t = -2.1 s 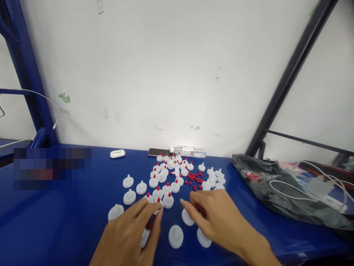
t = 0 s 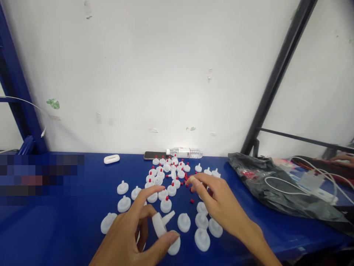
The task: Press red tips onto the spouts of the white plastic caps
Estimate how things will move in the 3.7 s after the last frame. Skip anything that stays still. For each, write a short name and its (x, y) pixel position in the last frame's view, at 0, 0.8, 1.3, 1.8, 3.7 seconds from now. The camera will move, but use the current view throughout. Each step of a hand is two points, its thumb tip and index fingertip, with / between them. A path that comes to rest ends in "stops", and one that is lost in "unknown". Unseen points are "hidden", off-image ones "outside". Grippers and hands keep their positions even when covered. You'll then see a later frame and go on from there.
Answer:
white plastic spout cap: hidden hidden (162, 247) (161, 233) hidden
right hand: (190, 184)/(185, 189) (164, 193)/(169, 198) (164, 229)/(177, 252) (194, 174)/(202, 189) (186, 165)/(187, 171)

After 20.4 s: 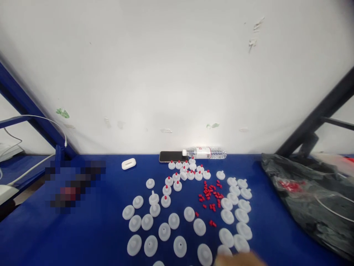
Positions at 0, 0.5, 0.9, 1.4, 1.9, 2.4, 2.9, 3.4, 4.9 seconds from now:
white plastic spout cap: hidden hidden (187, 221) (194, 180) hidden hidden hidden hidden hidden

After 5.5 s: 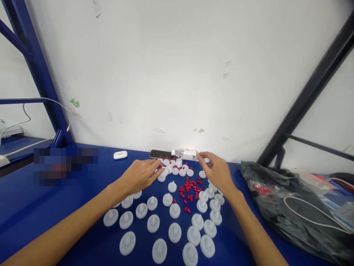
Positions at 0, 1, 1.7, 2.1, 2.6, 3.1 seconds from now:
left hand: (163, 170)/(159, 170) (166, 166)/(158, 180) (172, 164)/(174, 166) (161, 173)/(165, 175) (163, 170)/(164, 172) (189, 160)/(185, 164)
right hand: (200, 157)/(198, 156) (208, 157)/(204, 153) (197, 163)/(196, 164) (200, 164)/(197, 164) (198, 166)/(196, 166) (185, 170)/(184, 162)

